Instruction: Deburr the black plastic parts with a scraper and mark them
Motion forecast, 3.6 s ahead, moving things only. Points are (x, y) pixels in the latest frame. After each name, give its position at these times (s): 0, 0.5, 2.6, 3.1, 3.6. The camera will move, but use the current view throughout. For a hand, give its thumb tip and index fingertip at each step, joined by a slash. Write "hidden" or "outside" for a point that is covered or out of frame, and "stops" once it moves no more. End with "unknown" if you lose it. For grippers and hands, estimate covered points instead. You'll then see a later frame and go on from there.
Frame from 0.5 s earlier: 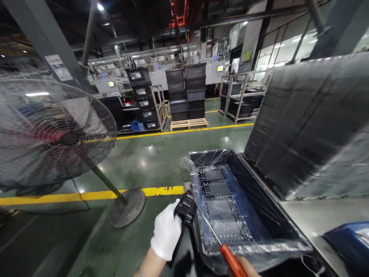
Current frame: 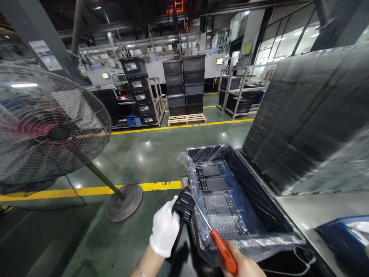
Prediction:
orange-handled screwdriver: hidden (231, 232) (331, 262) stops

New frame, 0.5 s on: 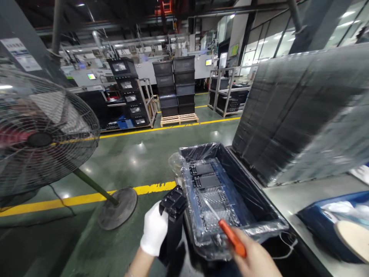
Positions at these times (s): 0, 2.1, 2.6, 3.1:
orange-handled screwdriver: (224, 225) (306, 240) stops

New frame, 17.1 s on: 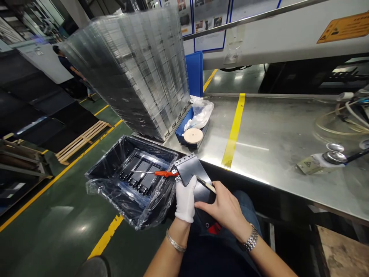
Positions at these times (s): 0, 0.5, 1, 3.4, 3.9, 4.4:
black plastic part: (197, 187) (192, 188) (199, 190) hidden hidden (219, 231)
slim metal scraper knife: (210, 188) (248, 178) (225, 191) (236, 178) (230, 183) (228, 210)
left hand: (193, 175)/(189, 172) (184, 173)/(190, 173) (193, 176)/(205, 180) unknown
right hand: (196, 198)/(209, 194) (246, 181)/(238, 183) (230, 193)/(221, 186) (230, 181)/(240, 183) (231, 185)/(231, 190) (239, 217)/(232, 223)

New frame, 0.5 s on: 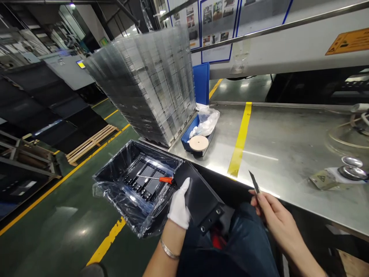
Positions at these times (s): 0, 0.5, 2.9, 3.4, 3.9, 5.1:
black plastic part: (197, 197) (204, 199) hidden hidden (225, 245) hidden
slim metal scraper knife: (257, 189) (236, 202) (243, 191) (236, 195) (235, 223) (240, 202)
left hand: (189, 180)/(195, 181) (198, 184)/(210, 189) unknown
right hand: (254, 193)/(245, 194) (237, 204)/(228, 197) (238, 192)/(247, 194) (239, 196)/(238, 201) (248, 231)/(240, 237) (250, 214)/(237, 208)

